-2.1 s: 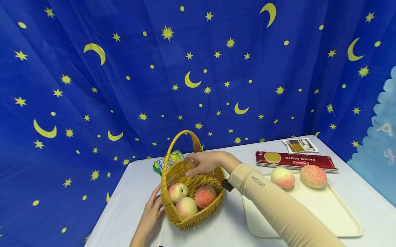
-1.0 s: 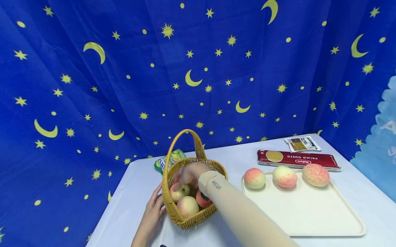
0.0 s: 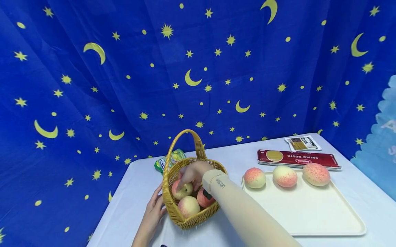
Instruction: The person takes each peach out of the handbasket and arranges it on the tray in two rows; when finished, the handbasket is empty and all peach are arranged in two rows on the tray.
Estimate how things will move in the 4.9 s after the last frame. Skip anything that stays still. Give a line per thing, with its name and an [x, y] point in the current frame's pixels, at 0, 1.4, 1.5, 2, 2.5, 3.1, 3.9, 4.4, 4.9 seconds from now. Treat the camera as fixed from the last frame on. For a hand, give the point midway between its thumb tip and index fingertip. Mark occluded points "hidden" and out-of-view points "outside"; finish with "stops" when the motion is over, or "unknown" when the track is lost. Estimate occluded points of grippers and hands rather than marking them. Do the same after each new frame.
peach: [182, 189] [187, 180] [188, 179] [195, 170] [210, 167] [242, 170] [264, 195] [268, 205] [269, 209]
right hand: [176, 188] [181, 182] [183, 180] [190, 172] [205, 169] [238, 172] [259, 197] [263, 208] [264, 209]

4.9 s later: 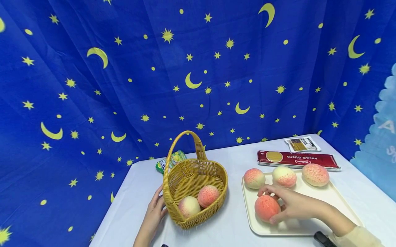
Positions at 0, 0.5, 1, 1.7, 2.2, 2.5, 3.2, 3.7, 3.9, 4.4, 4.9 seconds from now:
peach: [267, 208] [262, 207] [260, 208] [259, 209] [264, 212] stops
right hand: [263, 209] [258, 208] [257, 207] [259, 208] [264, 210] [263, 210] [261, 201] [239, 185] [228, 183] [206, 180] [199, 184]

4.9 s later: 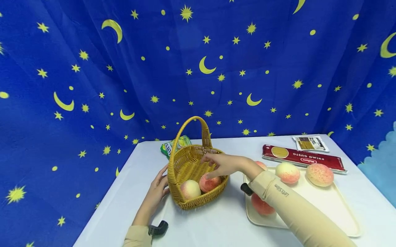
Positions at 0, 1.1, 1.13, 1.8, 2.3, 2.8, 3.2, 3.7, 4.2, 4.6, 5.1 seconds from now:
peach: [210, 183] [208, 182] [208, 182] [210, 179] [212, 175] [221, 169] [236, 165] [266, 168] [287, 177] [297, 186] [302, 197]
right hand: [202, 171] [201, 185] [202, 185] [204, 182] [205, 176] [214, 169] [230, 165] [261, 167] [283, 175] [294, 183] [298, 190]

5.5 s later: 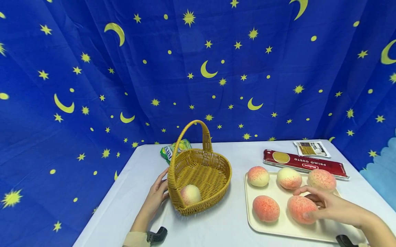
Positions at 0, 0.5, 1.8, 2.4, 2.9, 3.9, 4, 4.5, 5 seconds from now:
right hand: [300, 203] [302, 206] [302, 200] [264, 172] [220, 164] [186, 183] [185, 185] [180, 187] [179, 190]

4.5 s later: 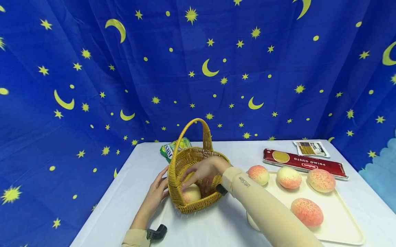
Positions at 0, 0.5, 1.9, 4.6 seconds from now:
peach: [191, 193] [191, 194] [204, 168] hidden
right hand: [180, 185] [179, 188] [198, 167] unknown

